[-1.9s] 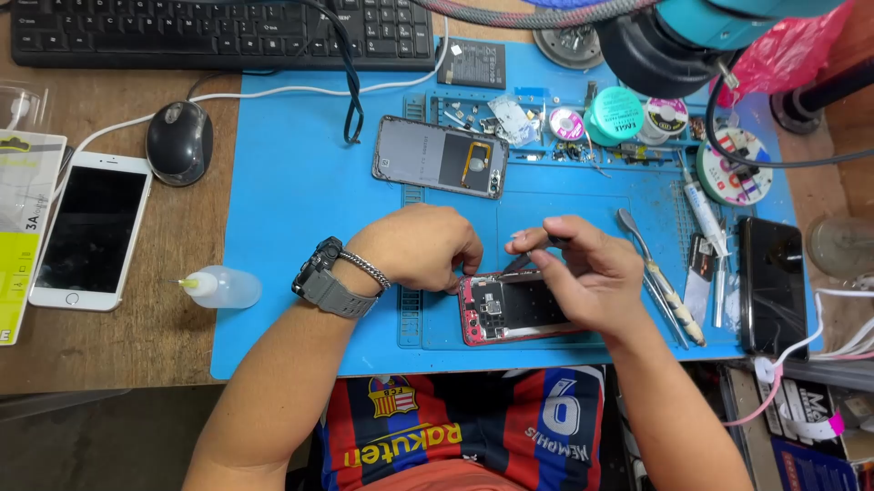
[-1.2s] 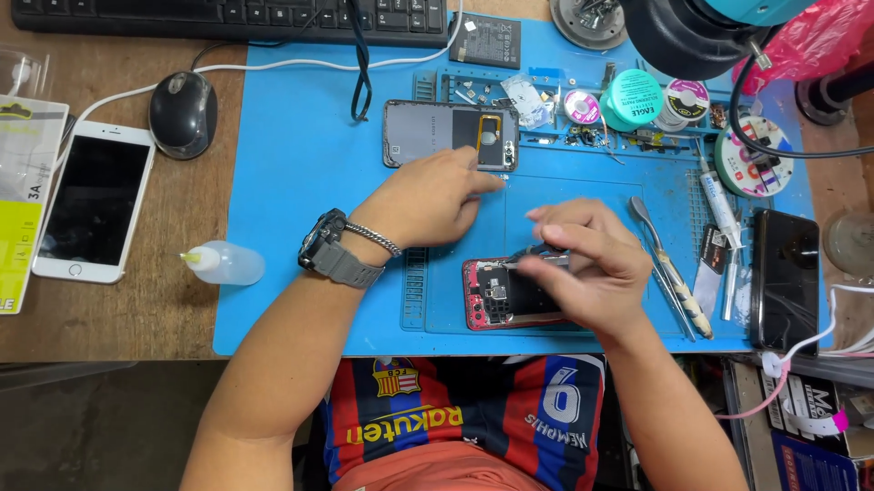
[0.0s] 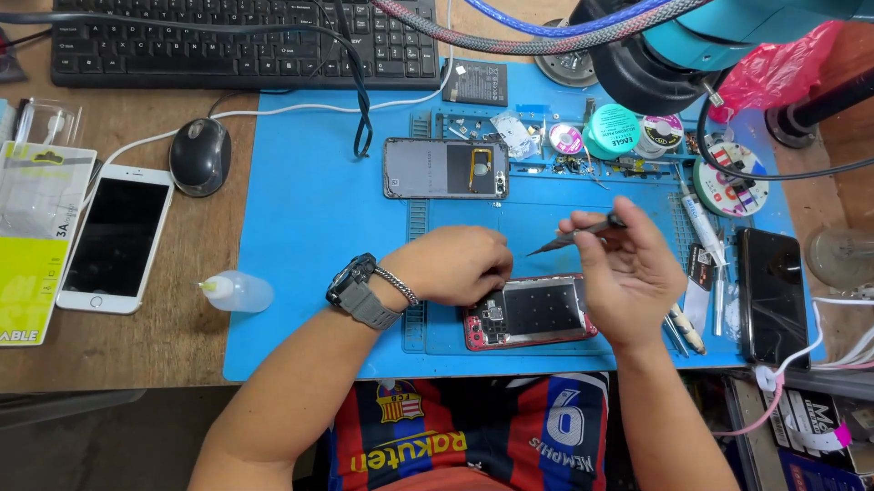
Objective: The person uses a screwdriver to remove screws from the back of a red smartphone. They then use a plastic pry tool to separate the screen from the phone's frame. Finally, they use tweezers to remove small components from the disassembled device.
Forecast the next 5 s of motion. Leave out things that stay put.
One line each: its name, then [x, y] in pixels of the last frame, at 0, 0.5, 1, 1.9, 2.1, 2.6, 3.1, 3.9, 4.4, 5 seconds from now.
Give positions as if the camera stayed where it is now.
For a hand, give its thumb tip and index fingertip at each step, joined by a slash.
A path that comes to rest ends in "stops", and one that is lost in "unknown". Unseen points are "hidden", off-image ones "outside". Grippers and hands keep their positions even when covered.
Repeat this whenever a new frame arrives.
precision screwdriver: [576, 236] [541, 276] [541, 280] [525, 298] [529, 294] [532, 295] [582, 246] [804, 255] [622, 296] [583, 261]
left hand: [499, 282]/[497, 282] [495, 250]/[494, 255] [474, 263]/[472, 265] [493, 316]/[490, 313] [494, 318]/[489, 311] [494, 317]/[500, 308] [503, 261]/[503, 262] [494, 241]/[509, 237] [499, 246]/[505, 244] [467, 305]/[479, 281]
right hand: [582, 239]/[623, 198] [527, 294]/[567, 242] [526, 296]/[563, 245] [527, 307]/[530, 268] [555, 288]/[538, 269] [531, 304]/[543, 271] [577, 245]/[598, 226] [822, 286]/[806, 230] [626, 299]/[603, 273] [562, 277]/[628, 224]

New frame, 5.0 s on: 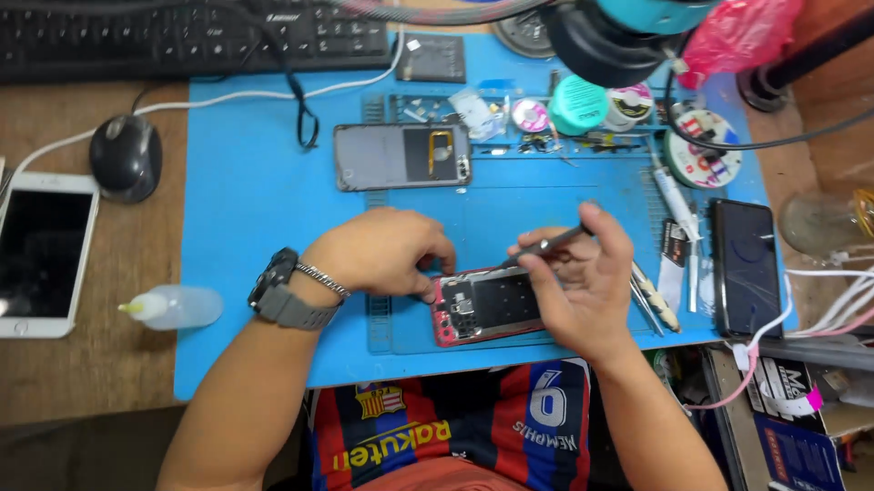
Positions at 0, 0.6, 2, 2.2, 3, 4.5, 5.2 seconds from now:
precision screwdriver: [549, 244] [469, 284] [507, 250] [514, 247] [553, 230] [473, 324] [478, 321]
left hand: [432, 296]/[444, 270] [437, 294]/[452, 272] [449, 302]/[442, 299] [437, 303]/[432, 296] [458, 236]/[455, 242] [439, 296]/[445, 277] [439, 298]/[442, 280]
right hand: [529, 261]/[593, 201] [472, 296]/[492, 244] [539, 233]/[510, 214] [526, 237]/[495, 219] [542, 240]/[608, 183] [466, 357]/[483, 342] [473, 334]/[476, 315]

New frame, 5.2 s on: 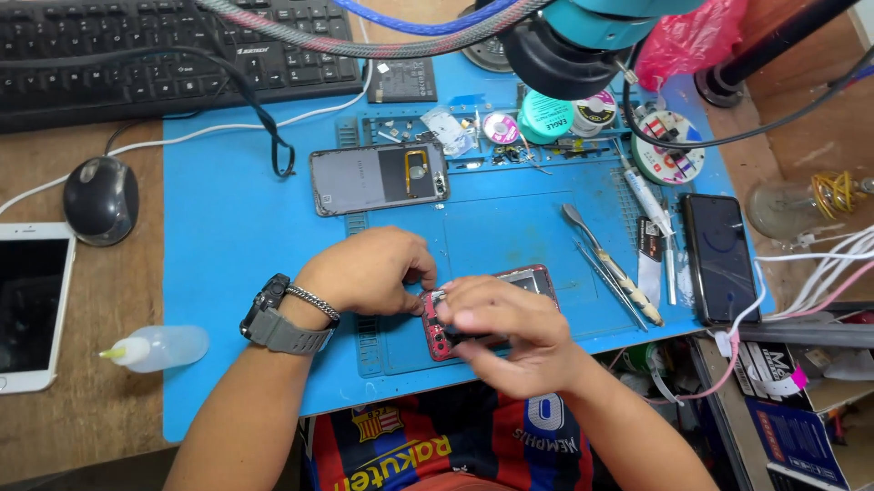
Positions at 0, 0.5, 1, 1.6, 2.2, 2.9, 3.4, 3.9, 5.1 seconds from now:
precision screwdriver: [457, 331] [460, 333] [497, 298] [503, 316] [678, 319] [698, 331] [676, 329] [670, 328] [540, 294]
opened red smartphone: [489, 311] [489, 311] [489, 311] [489, 311] [494, 319] [535, 283] [516, 308] [511, 313] [511, 313]
left hand: [421, 310]/[423, 292] [422, 315]/[429, 296] [442, 335]/[444, 333] [437, 257]/[441, 258] [504, 296]/[486, 267] [521, 269]/[529, 209] [495, 362]/[474, 308] [446, 249]/[431, 253] [439, 314]/[439, 295]
right hand: [454, 344]/[453, 326] [461, 345]/[465, 325] [506, 310]/[530, 268] [510, 329]/[527, 287] [691, 320]/[751, 302] [719, 335]/[776, 317] [700, 328]/[752, 307] [691, 328]/[742, 305] [533, 306]/[574, 270]

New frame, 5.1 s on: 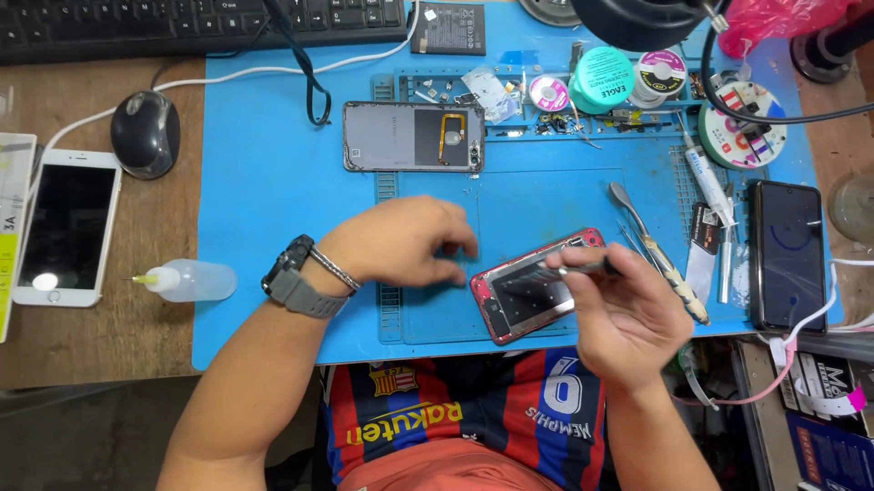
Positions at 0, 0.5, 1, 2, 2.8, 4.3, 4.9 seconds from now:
precision screwdriver: [574, 269] [528, 255] [492, 272] [493, 265] [546, 250] [503, 265] [490, 272]
left hand: [464, 280]/[466, 260] [465, 286]/[475, 274] [461, 286]/[473, 272] [461, 285]/[473, 275] [474, 276]/[475, 278] [468, 287]/[469, 281] [470, 287]/[457, 271]
right hand: [564, 281]/[616, 246] [535, 260]/[569, 222] [490, 297]/[514, 269] [495, 277]/[507, 258] [564, 259]/[599, 220] [525, 271]/[535, 243] [502, 280]/[483, 272]

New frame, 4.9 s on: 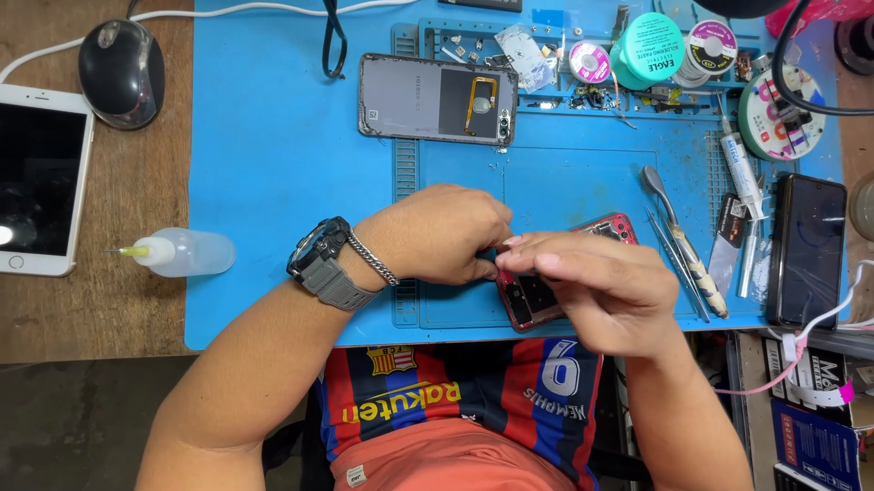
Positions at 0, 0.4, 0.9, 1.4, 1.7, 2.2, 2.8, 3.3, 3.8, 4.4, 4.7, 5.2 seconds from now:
precision screwdriver: [536, 262] [528, 268] [561, 255] [563, 258] [551, 285] [554, 279] [556, 272] [567, 266] [555, 273] [540, 292] [545, 290] [553, 287]
left hand: [494, 271]/[480, 253] [491, 272]/[486, 264] [500, 270]/[501, 271] [490, 240]/[490, 246] [487, 232]/[496, 236] [496, 280]/[493, 276] [503, 283]/[497, 284] [486, 233]/[485, 242] [484, 227]/[494, 236] [507, 286]/[495, 278] [512, 291]/[504, 282] [512, 288]/[502, 285]
right hand: [552, 271]/[539, 263] [538, 274]/[554, 268] [572, 267]/[611, 229] [573, 271]/[607, 230] [546, 310]/[560, 303] [582, 291]/[560, 286] [563, 284]/[589, 260] [578, 274]/[608, 239] [566, 276]/[578, 257] [561, 303]/[556, 304] [578, 294]/[557, 284] [583, 285]/[562, 285]

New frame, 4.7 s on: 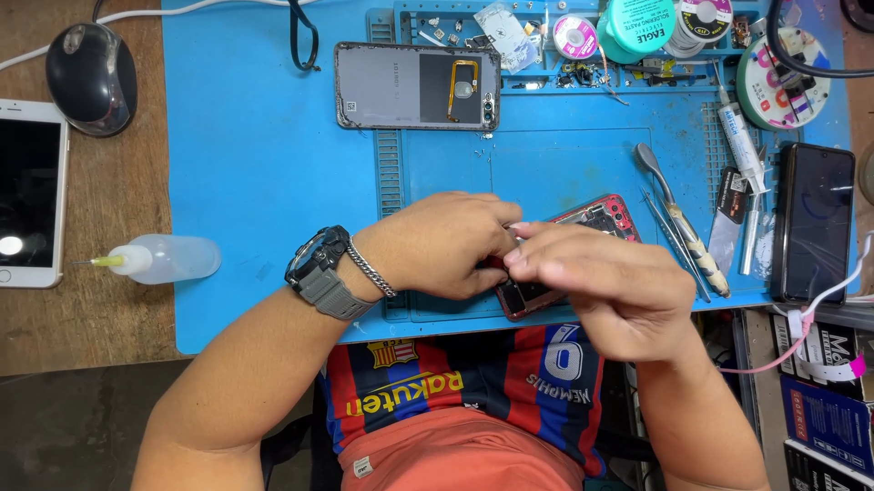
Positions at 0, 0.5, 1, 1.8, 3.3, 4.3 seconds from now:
precision screwdriver: [531, 278] [539, 275] [547, 271] [563, 268] [570, 283] [589, 283]
left hand: [505, 279]/[496, 270] [503, 276]/[494, 274] [504, 279]/[503, 278] [477, 215]/[472, 225] [517, 294]/[513, 289] [495, 226]/[469, 226]
right hand: [564, 282]/[541, 272] [571, 272]/[546, 273] [558, 287]/[571, 262] [577, 274]/[596, 239] [560, 313]/[568, 294] [592, 299]/[629, 263]

